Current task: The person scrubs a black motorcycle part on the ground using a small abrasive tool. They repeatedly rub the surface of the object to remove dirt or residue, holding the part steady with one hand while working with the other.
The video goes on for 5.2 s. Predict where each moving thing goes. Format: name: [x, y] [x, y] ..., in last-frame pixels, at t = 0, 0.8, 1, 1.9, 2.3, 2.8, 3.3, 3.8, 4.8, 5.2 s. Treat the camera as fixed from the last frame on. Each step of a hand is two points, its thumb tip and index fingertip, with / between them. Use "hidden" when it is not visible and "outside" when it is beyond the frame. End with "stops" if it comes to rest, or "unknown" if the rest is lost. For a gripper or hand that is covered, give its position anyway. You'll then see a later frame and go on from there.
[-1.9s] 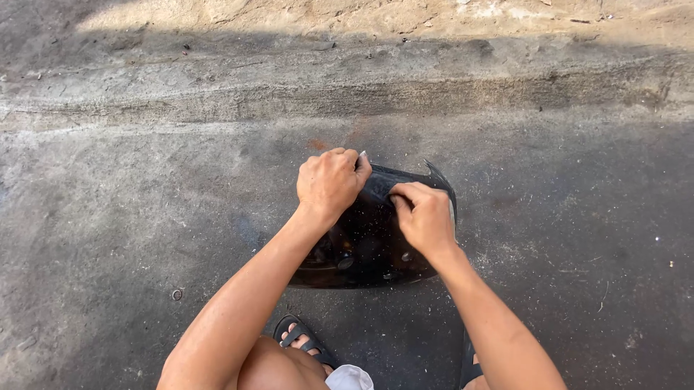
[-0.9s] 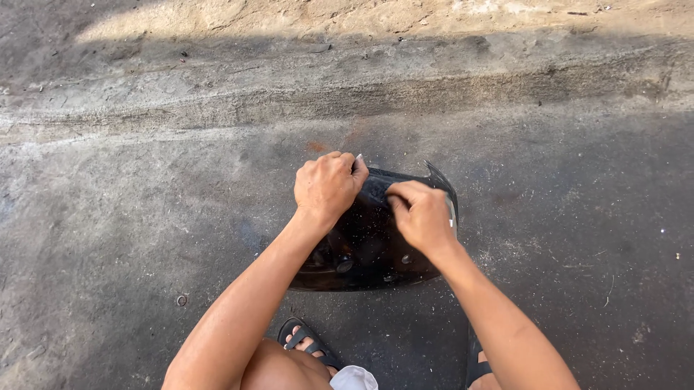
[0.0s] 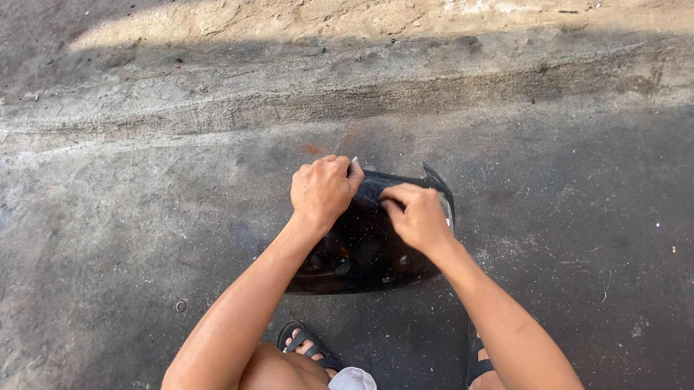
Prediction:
right hand: [387, 203]/[378, 198] [393, 201]/[386, 195] [389, 205]/[381, 199] [403, 188]/[398, 182] [388, 199]/[379, 194] [396, 189]/[387, 185] [391, 192]/[382, 188] [381, 200]/[373, 196] [387, 198]/[381, 191] [377, 211]/[369, 204]

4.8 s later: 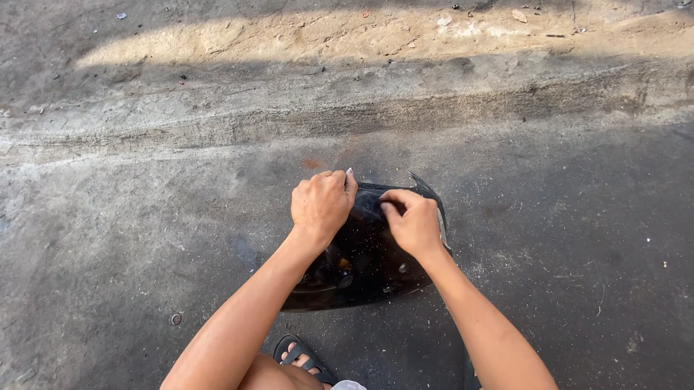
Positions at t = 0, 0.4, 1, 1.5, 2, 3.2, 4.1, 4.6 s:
black motorcycle fairing panel: [359, 248] [358, 247] [369, 243] [369, 248] [377, 253] [377, 247] [377, 242] [380, 241]
small abrasive piece: hidden hidden [421, 217] [405, 226] [406, 225] [388, 231] [391, 234] [397, 230]
left hand: [347, 177]/[336, 188] [347, 178]/[337, 189] [363, 190]/[344, 187] [358, 182]/[338, 194] [368, 234]/[364, 193] [367, 244]/[360, 186] [378, 230]/[354, 174] [369, 198]/[363, 179]
right hand: [386, 209]/[381, 202] [377, 221]/[369, 214] [419, 216]/[421, 210] [404, 227]/[406, 222] [403, 229]/[405, 223] [387, 240]/[388, 232] [394, 239]/[394, 234] [400, 234]/[400, 231]

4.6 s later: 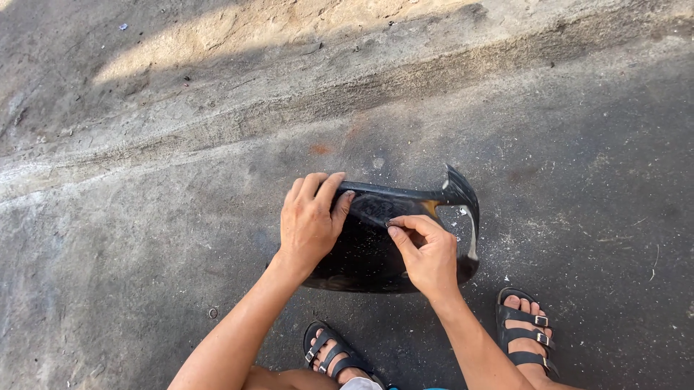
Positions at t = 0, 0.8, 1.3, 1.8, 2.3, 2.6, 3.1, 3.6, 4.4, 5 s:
left hand: [351, 195]/[343, 174] [361, 188]/[329, 196] [363, 186]/[331, 192] stops
right hand: [392, 229]/[392, 225] [385, 219]/[379, 218] [383, 221]/[378, 221] [379, 221]/[371, 219] [384, 220]/[376, 220] [384, 221]/[375, 219] [382, 220]/[373, 218] [381, 218]/[370, 217] [390, 207]/[381, 207] [387, 211]/[376, 211]

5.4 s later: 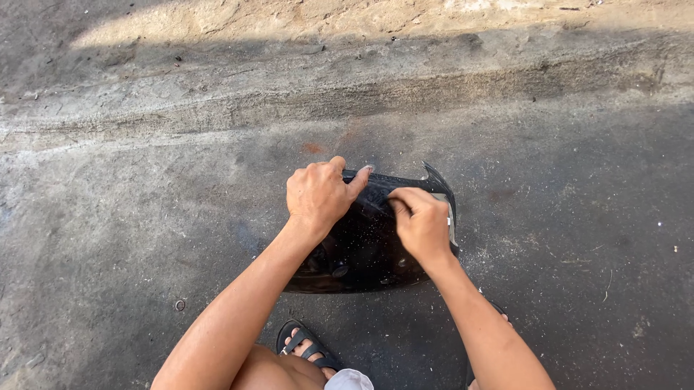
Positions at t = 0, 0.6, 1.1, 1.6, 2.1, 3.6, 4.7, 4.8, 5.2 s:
black motorcycle fairing panel: [361, 235] [364, 235] [361, 235] [362, 236] [360, 235] [382, 242] [390, 244] [391, 245] [385, 239]
small abrasive piece: hidden hidden hidden hidden hidden [402, 210] [403, 214] [409, 210] [425, 206]
left hand: [369, 173]/[336, 181] [369, 172]/[338, 180] [368, 173]/[339, 180] [368, 172]/[338, 180] [367, 172]/[336, 178] [405, 221]/[399, 212] [403, 213]/[400, 209] [401, 205]/[398, 203] [388, 237]/[388, 179]
right hand: [396, 200]/[387, 199] [389, 207]/[381, 207] [392, 205]/[384, 203] [393, 206]/[385, 204] [392, 205]/[384, 201] [406, 213]/[403, 204] [403, 215]/[403, 207] [416, 208]/[417, 200] [429, 208]/[428, 201]

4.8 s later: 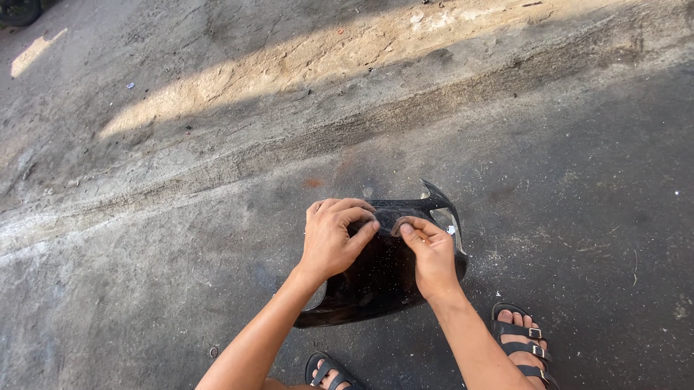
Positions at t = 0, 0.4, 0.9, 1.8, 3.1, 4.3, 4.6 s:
black motorcycle fairing panel: [373, 264] [374, 259] [369, 268] [348, 260] [348, 256] [350, 266] [352, 264]
small abrasive piece: [395, 229] [412, 222] [437, 220] [431, 234] [428, 236] stops
left hand: [375, 225]/[374, 224] [378, 257]/[366, 203] [395, 294]/[405, 253] [381, 320]/[405, 289] [390, 325]/[400, 279] [309, 252]/[311, 228] [332, 250]/[313, 225]
right hand: [400, 226]/[401, 218] [415, 223]/[414, 217] [435, 221]/[433, 219] [426, 226]/[422, 224] [426, 229]/[424, 227] [426, 235]/[425, 234] [426, 234]/[424, 232]

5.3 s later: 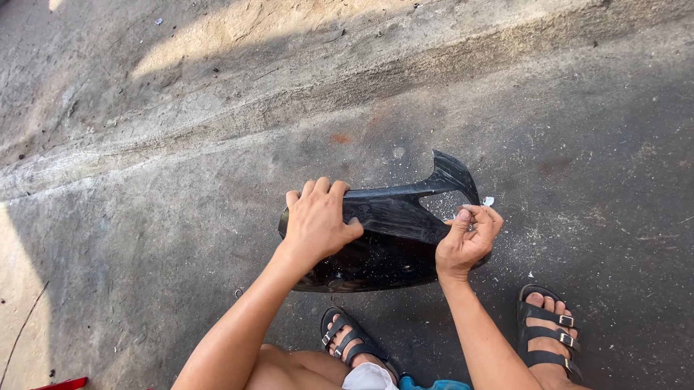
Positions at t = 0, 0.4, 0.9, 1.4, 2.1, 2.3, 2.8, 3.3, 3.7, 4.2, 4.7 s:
black motorcycle fairing panel: [382, 238] [379, 238] [388, 236] [386, 236] [386, 240] [381, 241] [391, 244] [394, 243] stops
small abrasive piece: [464, 211] [474, 200] [438, 204] [412, 210] [390, 219] hidden hidden hidden hidden hidden hidden
left hand: [355, 224]/[343, 191] [331, 217]/[338, 192] [375, 219]/[336, 182] [362, 211]/[335, 178] [358, 193]/[354, 187] [360, 196]/[358, 191] [373, 207]/[367, 204] [379, 206]/[370, 205] stops
right hand: [469, 209]/[466, 208] [480, 198]/[477, 197] [437, 206]/[430, 207] [410, 216]/[411, 213] [393, 221]/[386, 217] [393, 214]/[385, 211] [410, 221]/[401, 217] [428, 219]/[417, 216] [417, 219]/[406, 218] stops

